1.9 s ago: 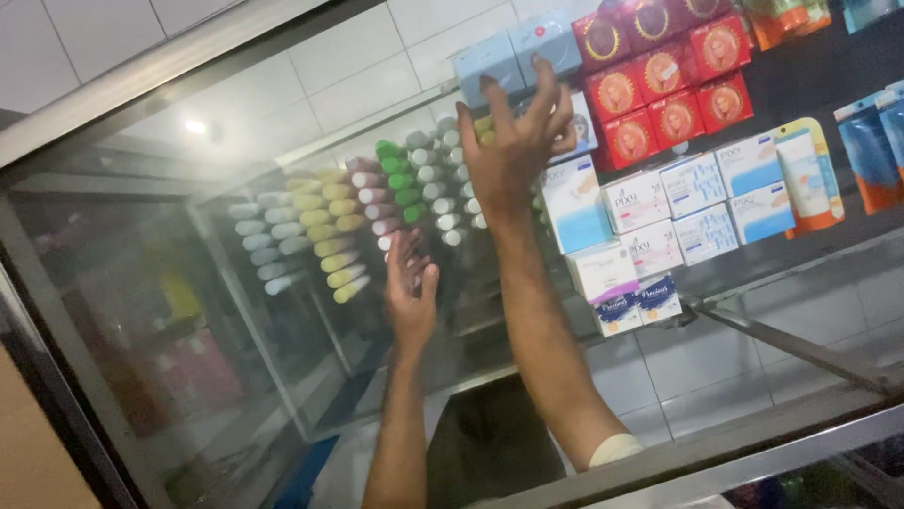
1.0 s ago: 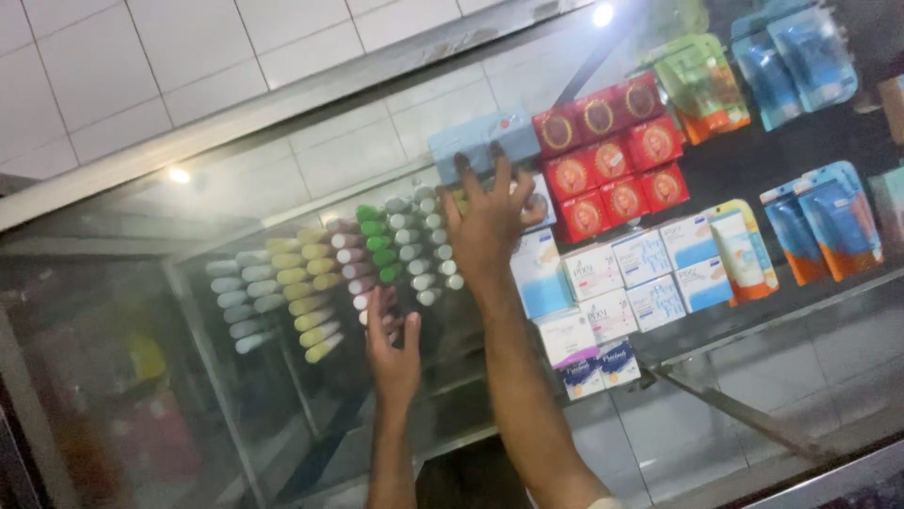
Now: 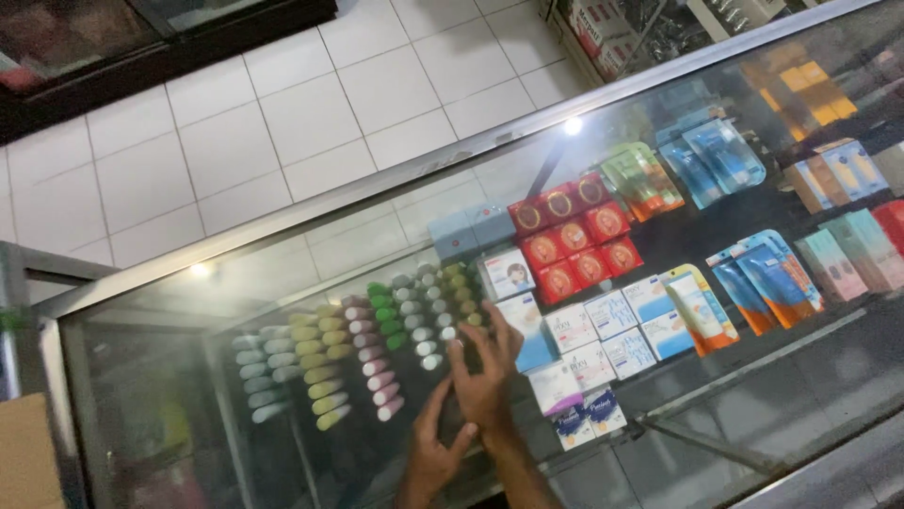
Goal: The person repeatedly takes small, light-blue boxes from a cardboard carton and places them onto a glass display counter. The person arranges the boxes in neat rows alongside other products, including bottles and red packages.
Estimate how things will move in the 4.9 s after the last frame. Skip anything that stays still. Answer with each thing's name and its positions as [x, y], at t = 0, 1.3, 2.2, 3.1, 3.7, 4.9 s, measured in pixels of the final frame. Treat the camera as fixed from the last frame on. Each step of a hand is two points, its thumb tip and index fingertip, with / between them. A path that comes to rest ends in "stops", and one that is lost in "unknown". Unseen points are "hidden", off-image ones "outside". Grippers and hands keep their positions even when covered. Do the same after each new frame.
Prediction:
light-blue box with red logo: hidden hidden hidden outside outside [462, 452]
left hand: [472, 424]/[452, 382] outside outside outside outside [478, 504]/[420, 454]
right hand: [454, 341]/[458, 329] outside outside outside outside [463, 499]/[483, 451]

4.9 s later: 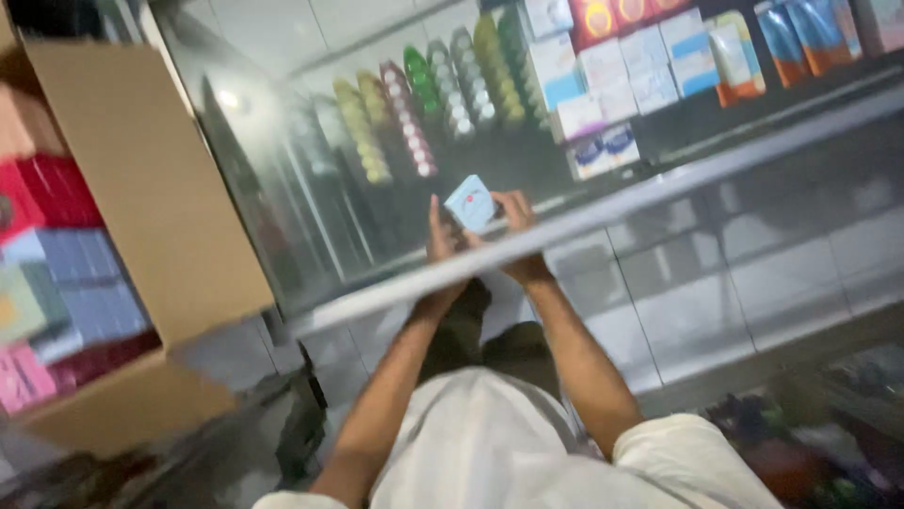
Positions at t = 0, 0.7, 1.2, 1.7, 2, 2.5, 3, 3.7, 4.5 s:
light-blue box with red logo: [472, 204] outside outside stops
left hand: [483, 241]/[434, 193] [476, 157]/[463, 135] [473, 156]/[465, 129] [474, 159]/[463, 129] [476, 154]/[465, 128] [483, 153]/[467, 124] [484, 154]/[463, 116] [481, 220]/[473, 197] [319, 437]/[317, 405]
right hand: [470, 232]/[490, 193] outside outside outside outside outside [496, 44]/[508, 24] [493, 232]/[492, 216] [321, 420]/[290, 401]

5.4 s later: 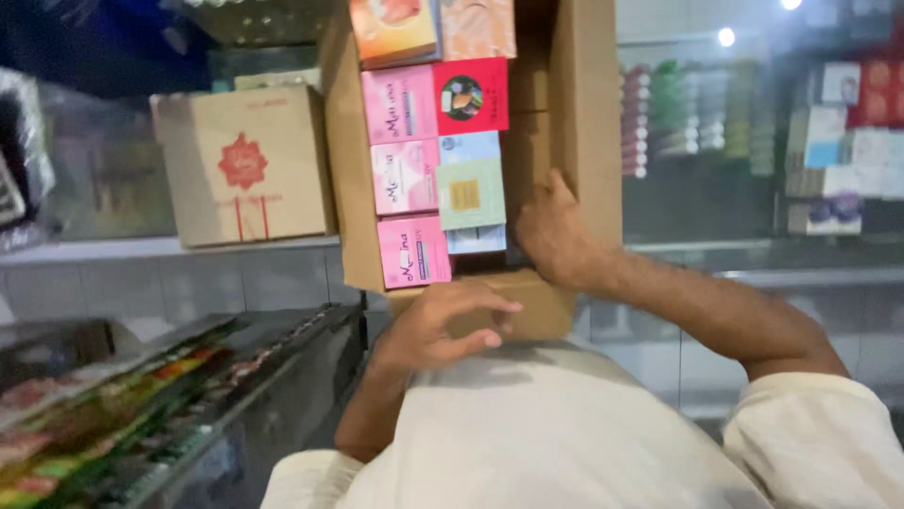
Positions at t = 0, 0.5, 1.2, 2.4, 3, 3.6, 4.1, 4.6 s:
light-blue box with red logo: hidden hidden [657, 350] [769, 184] [851, 28] stops
left hand: [500, 344]/[519, 314] [459, 338]/[492, 321] [607, 367]/[624, 308] [750, 178]/[728, 162] [720, 173]/[701, 146] [720, 174]/[705, 146] [714, 161]/[701, 139] [717, 154]/[702, 134]
right hand: [546, 237]/[546, 237] [505, 216]/[508, 219] [659, 365]/[664, 341] [750, 206]/[795, 186] [812, 53]/[856, 42] [804, 51]/[848, 40] [835, 57]/[845, 30] [835, 62]/[838, 40]

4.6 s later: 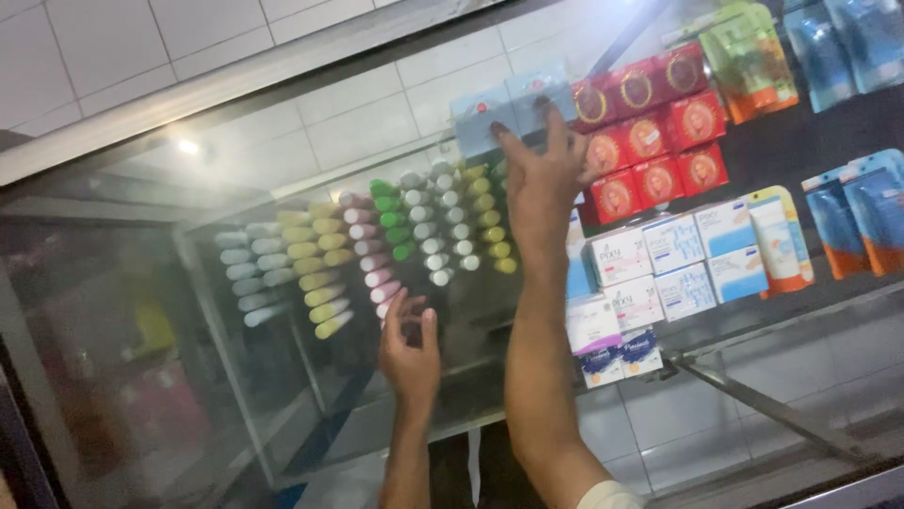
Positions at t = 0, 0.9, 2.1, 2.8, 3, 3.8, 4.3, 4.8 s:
light-blue box with red logo: [540, 96] [540, 92] [559, 105] [559, 105] [559, 105] hidden hidden hidden
left hand: [429, 311]/[406, 288] [469, 279]/[453, 263] [446, 466]/outside outside outside outside outside outside
right hand: [511, 154]/[494, 133] [511, 157]/[492, 124] [490, 488]/[485, 443] outside outside outside outside outside

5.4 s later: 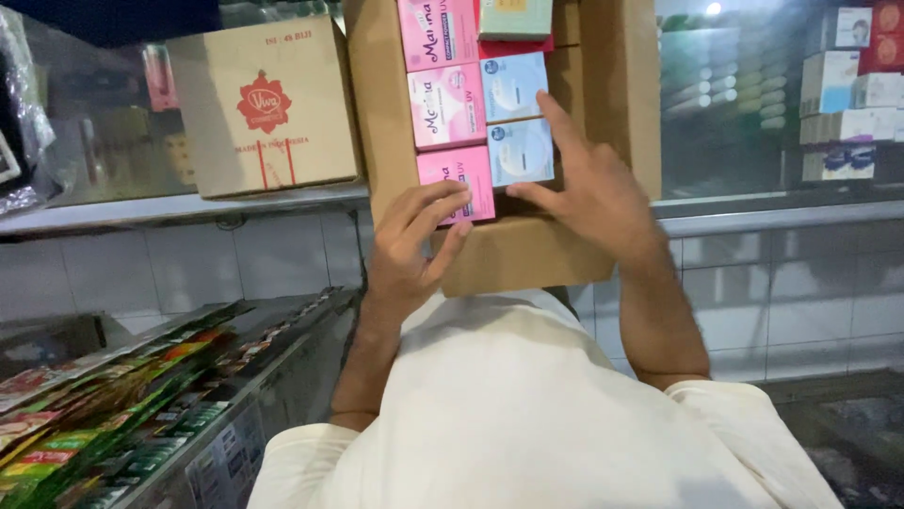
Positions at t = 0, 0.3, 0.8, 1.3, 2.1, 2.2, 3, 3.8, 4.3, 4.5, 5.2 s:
blue box with dark round seal: [520, 151] [520, 147] [529, 138] [603, 195] [706, 231] [708, 229] [754, 68] [794, 19] stops
left hand: [468, 221]/[472, 194] [487, 218]/[501, 173] [490, 220]/[507, 162] [599, 269]/[586, 192] [702, 262]/[688, 226] [706, 250]/[690, 214] [711, 106]/[720, 57] [716, 93]/[721, 63] [710, 98]/[722, 64] [714, 98]/[723, 61] [722, 97]/[723, 55]
right hand: [513, 201]/[532, 101] [513, 181]/[537, 119] [544, 148]/[555, 106] [620, 220]/[647, 168] [709, 258]/[738, 239] [706, 244]/[739, 229] [738, 91]/[772, 64] [785, 35]/[791, 24] [786, 36]/[795, 25] [788, 35]/[797, 24] [795, 32]/[803, 21]

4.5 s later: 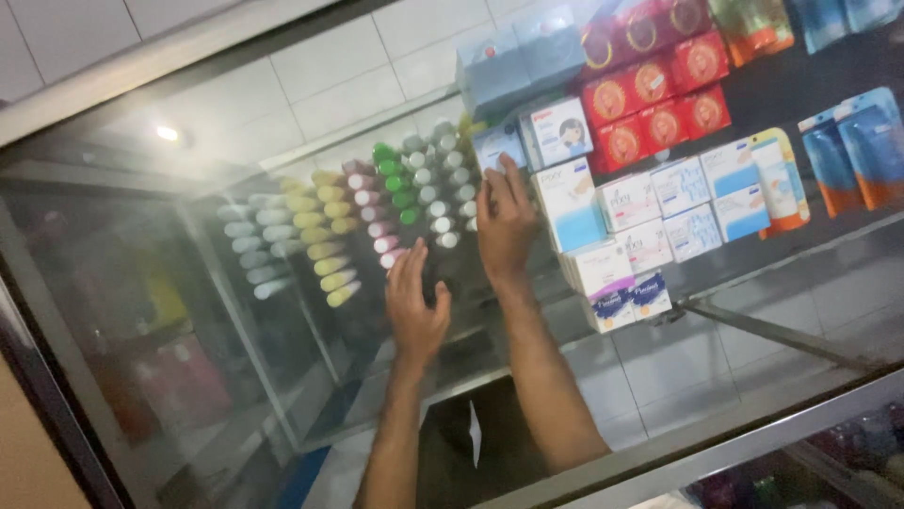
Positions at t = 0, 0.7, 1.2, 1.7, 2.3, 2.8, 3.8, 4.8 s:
blue box with dark round seal: outside outside outside outside outside outside outside [510, 419]
left hand: [440, 283]/[424, 245] [452, 275]/[423, 235] [467, 282]/[432, 241] [493, 404]/[454, 333] outside outside outside [503, 428]/[492, 428]
right hand: [488, 183]/[487, 173] [488, 183]/[487, 173] [485, 186]/[483, 176] [459, 250]/[472, 217] outside outside outside [522, 426]/[529, 415]

